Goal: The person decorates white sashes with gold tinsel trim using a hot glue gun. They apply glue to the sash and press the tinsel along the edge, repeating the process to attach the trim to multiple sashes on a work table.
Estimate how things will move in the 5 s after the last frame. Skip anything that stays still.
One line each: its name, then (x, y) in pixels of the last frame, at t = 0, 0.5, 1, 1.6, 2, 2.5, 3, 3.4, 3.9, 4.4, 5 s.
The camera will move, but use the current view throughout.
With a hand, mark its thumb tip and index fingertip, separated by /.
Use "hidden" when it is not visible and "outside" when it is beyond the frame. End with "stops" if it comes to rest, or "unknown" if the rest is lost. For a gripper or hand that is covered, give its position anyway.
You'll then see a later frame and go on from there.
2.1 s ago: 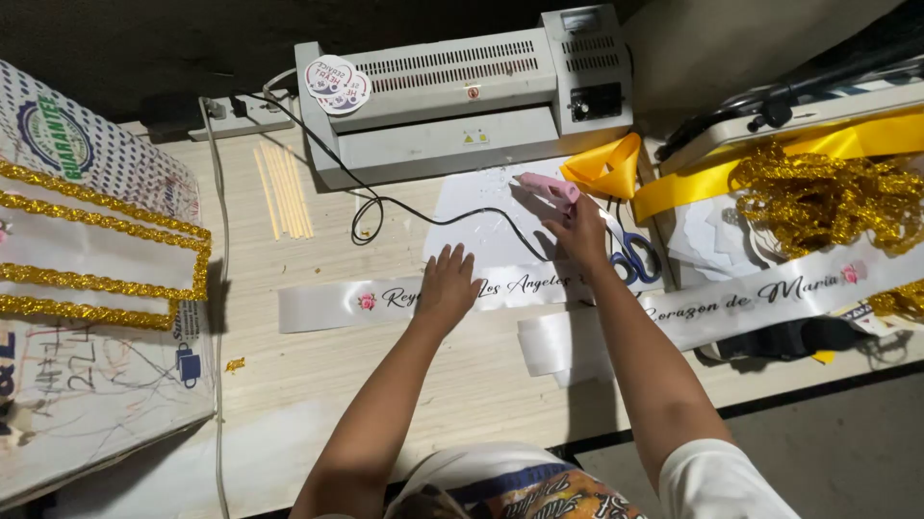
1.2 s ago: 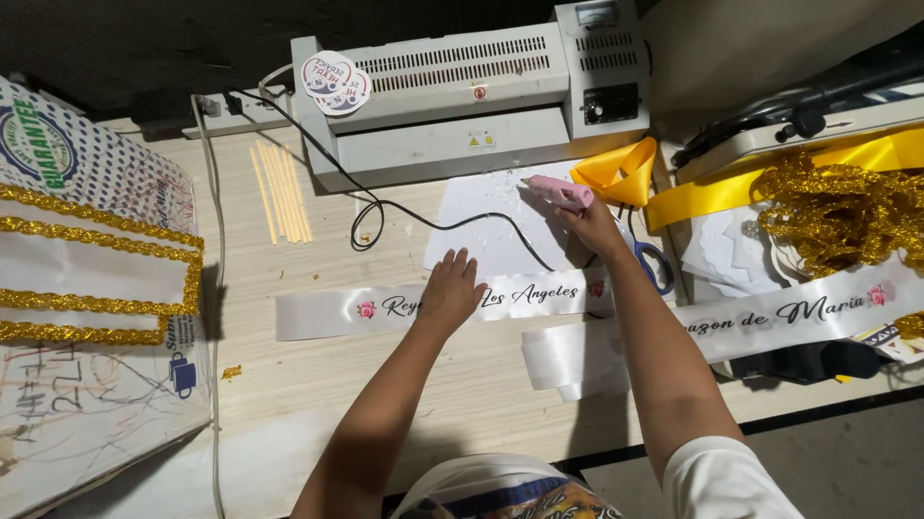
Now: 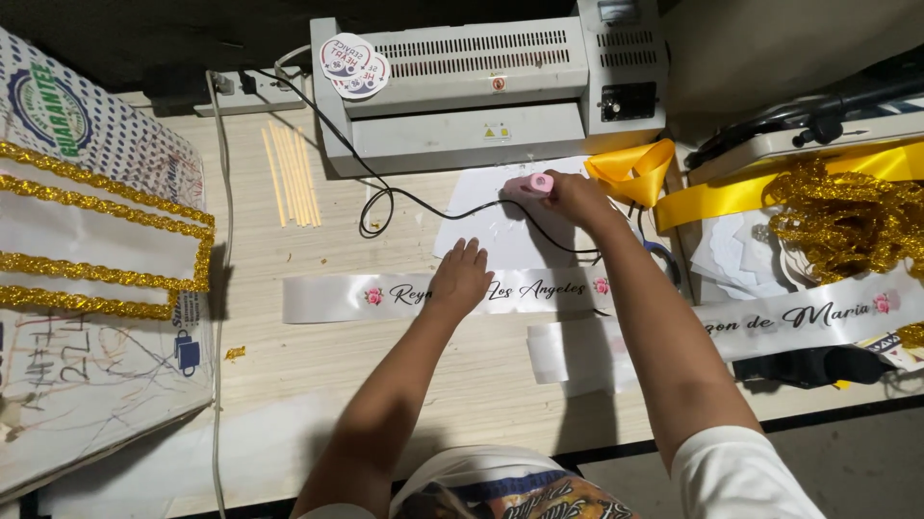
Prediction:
pink hot glue gun: (540, 185) (596, 171) (570, 203) stops
white sash reading Corazon de Maria: (756, 323) (756, 323) (756, 323) (774, 344) (767, 353) (822, 354) (776, 333) (750, 322) stops
gold tinsel trim strand: (849, 219) (849, 219) (849, 219) (849, 219) (849, 219) (906, 239) outside (808, 360) (705, 302) (629, 310) (556, 309)
left hand: (490, 274)/(482, 250) (493, 272)/(485, 247) (489, 270)/(482, 249) (731, 337)/(744, 318) (801, 339)/(795, 327) outside outside (784, 382)/(796, 373) (433, 310)/(442, 297) (330, 340)/(341, 319) (379, 366)/(379, 354)
right hand: (542, 203)/(542, 183) (588, 194)/(594, 170) (582, 237)/(596, 212) (761, 368)/(795, 373) (799, 369)/(802, 358) (884, 373)/outside (917, 363)/outside outside outside outside (397, 357)/(394, 336)

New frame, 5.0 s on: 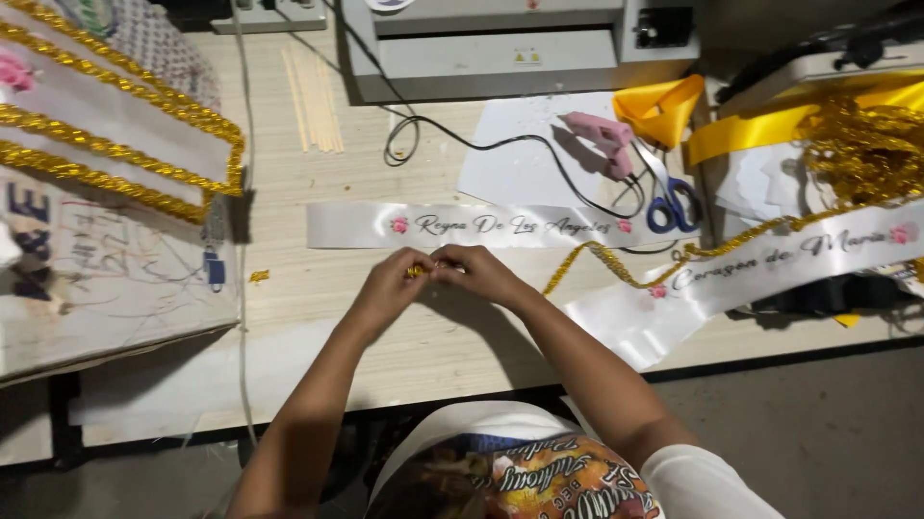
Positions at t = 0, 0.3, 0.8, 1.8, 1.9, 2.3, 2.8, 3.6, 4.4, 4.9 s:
white sash reading Reyna De Los Angeles: (502, 226) (502, 226) (502, 226) (502, 226) (502, 226) (502, 226) (500, 230) (518, 213) (517, 227) (509, 236)
gold tinsel trim strand: (592, 249) (590, 259) (576, 262) (532, 255) (535, 259) (544, 274) (541, 264) (512, 255) (565, 265) (550, 274)
left hand: (428, 278)/(428, 267) (385, 264)/(383, 247) (361, 242)/(375, 231) (316, 250)/(315, 254) (317, 248)/(315, 253) (340, 250)/(336, 250) (342, 259)/(339, 255) (334, 268)/(331, 271) (375, 284)/(370, 279) (364, 269)/(364, 261)
right hand: (444, 274)/(440, 254) (447, 261)/(446, 268) (440, 252)/(436, 254) (577, 248)/(577, 249) (618, 254)/(617, 254) (670, 270)/(681, 271) (576, 244)/(575, 228) (490, 250)/(488, 233) (430, 264)/(427, 237) (542, 271)/(541, 266)

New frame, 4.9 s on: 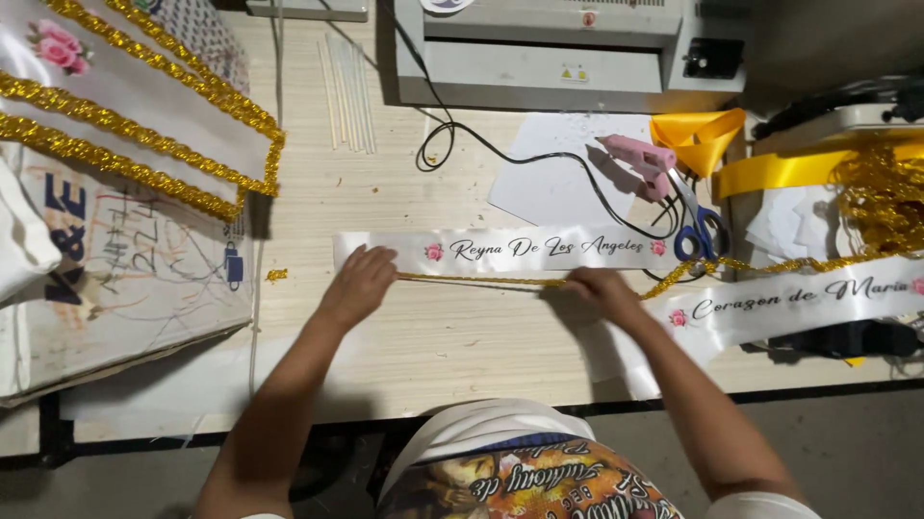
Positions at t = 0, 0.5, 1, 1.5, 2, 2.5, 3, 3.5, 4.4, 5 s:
pink hot glue gun: (644, 159) (644, 159) (635, 155) (651, 121) (412, 195) (352, 237) (345, 239) (335, 239) (339, 237) (359, 233)
gold tinsel trim strand: (556, 284) (542, 268) stops
left hand: (392, 276)/(391, 267) (383, 294)/(379, 288) (376, 291)/(370, 285) (370, 294)/(364, 288) (361, 303)/(352, 293) (310, 257)/(302, 257) (335, 244)/(310, 235) stops
right hand: (568, 287)/(566, 282) (667, 253)/(677, 248) (638, 172)/(646, 159) (654, 141)/(659, 127) (437, 200)/(434, 192) (378, 243)/(376, 230) (373, 245)/(376, 235) (362, 245)/(371, 234) (365, 245)/(377, 232) (385, 241)/(396, 235)

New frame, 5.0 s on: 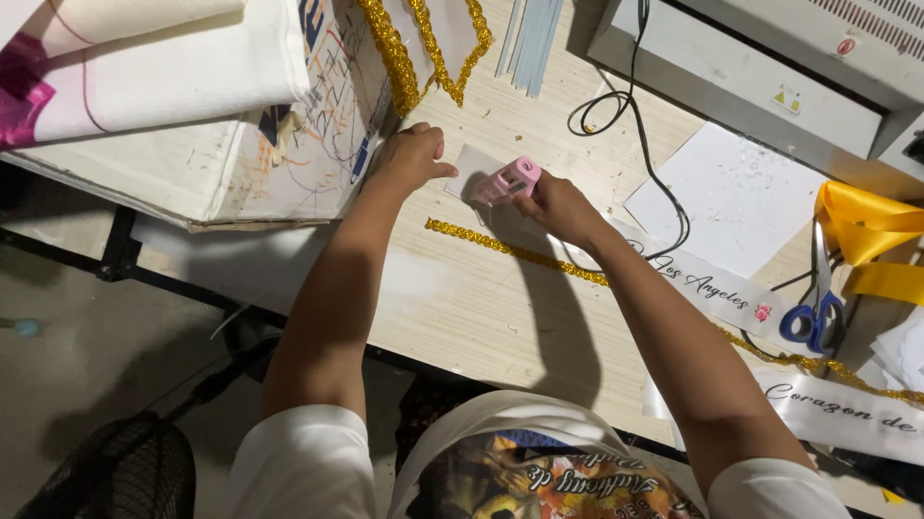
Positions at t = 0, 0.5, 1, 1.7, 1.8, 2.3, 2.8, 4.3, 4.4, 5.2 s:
pink hot glue gun: (508, 182) (526, 188) (542, 194) (556, 202) (557, 206) (620, 232) (808, 237) (813, 225) stops
gold tinsel trim strand: (585, 274) (585, 274) (585, 274) (585, 274) (585, 274) (585, 274) (585, 274) (612, 303) (613, 303) (621, 289)
left hand: (454, 178)/(432, 158) (455, 177)/(433, 157) (458, 176)/(436, 156) (457, 177)/(435, 158) (457, 177)/(435, 158) (457, 175)/(437, 157) (452, 164)/(447, 162) (441, 217)/(435, 205) (441, 213)/(433, 205) (451, 199)/(446, 191)
right hand: (517, 199)/(525, 198) (530, 204)/(537, 203) (546, 210)/(552, 207) (557, 219)/(567, 215) (557, 221)/(567, 217) (606, 251)/(608, 241) (772, 249)/(789, 241) (507, 246)/(510, 243) (520, 248)/(523, 244) (537, 231)/(536, 225)

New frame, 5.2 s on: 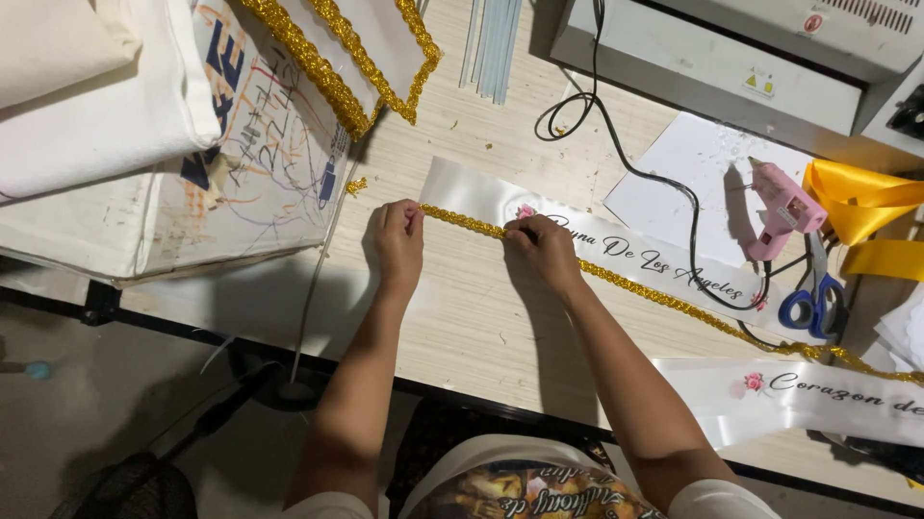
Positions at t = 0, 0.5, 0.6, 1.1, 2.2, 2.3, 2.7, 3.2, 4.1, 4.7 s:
left hand: (422, 213)/(415, 206) (420, 215)/(415, 209) (429, 223)/(423, 215) (449, 242)/(441, 218) (454, 245)/(452, 218) (454, 244)/(452, 218) (453, 242)/(450, 220) (427, 225)/(412, 212) (467, 261)/(467, 262) (427, 234)/(418, 236)
right hand: (510, 236)/(510, 229) (510, 235)/(513, 231) (510, 235)/(513, 230) (508, 235)/(512, 232) (507, 236)/(513, 232) (507, 236)/(514, 231) (510, 233)/(509, 221) (512, 243)/(501, 228) (459, 260)/(457, 246) (514, 269)/(514, 263)

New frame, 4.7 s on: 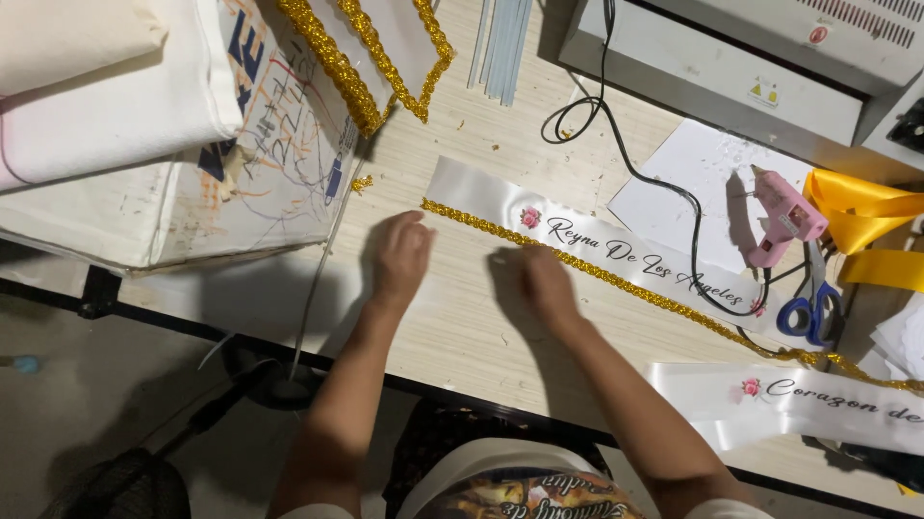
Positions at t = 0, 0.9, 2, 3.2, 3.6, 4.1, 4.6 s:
left hand: (429, 231)/(420, 232) (442, 232)/(445, 217) (437, 220)/(443, 213) (438, 217)/(434, 212) (468, 212)/(472, 200) (563, 244)/(582, 228) (571, 283)/(577, 263)
right hand: (516, 267)/(516, 261) (477, 263)/(480, 246) (500, 257)/(496, 236) (501, 263)/(504, 245) (535, 253)/(531, 240) (580, 234)/(580, 218) (758, 278)/(738, 284)

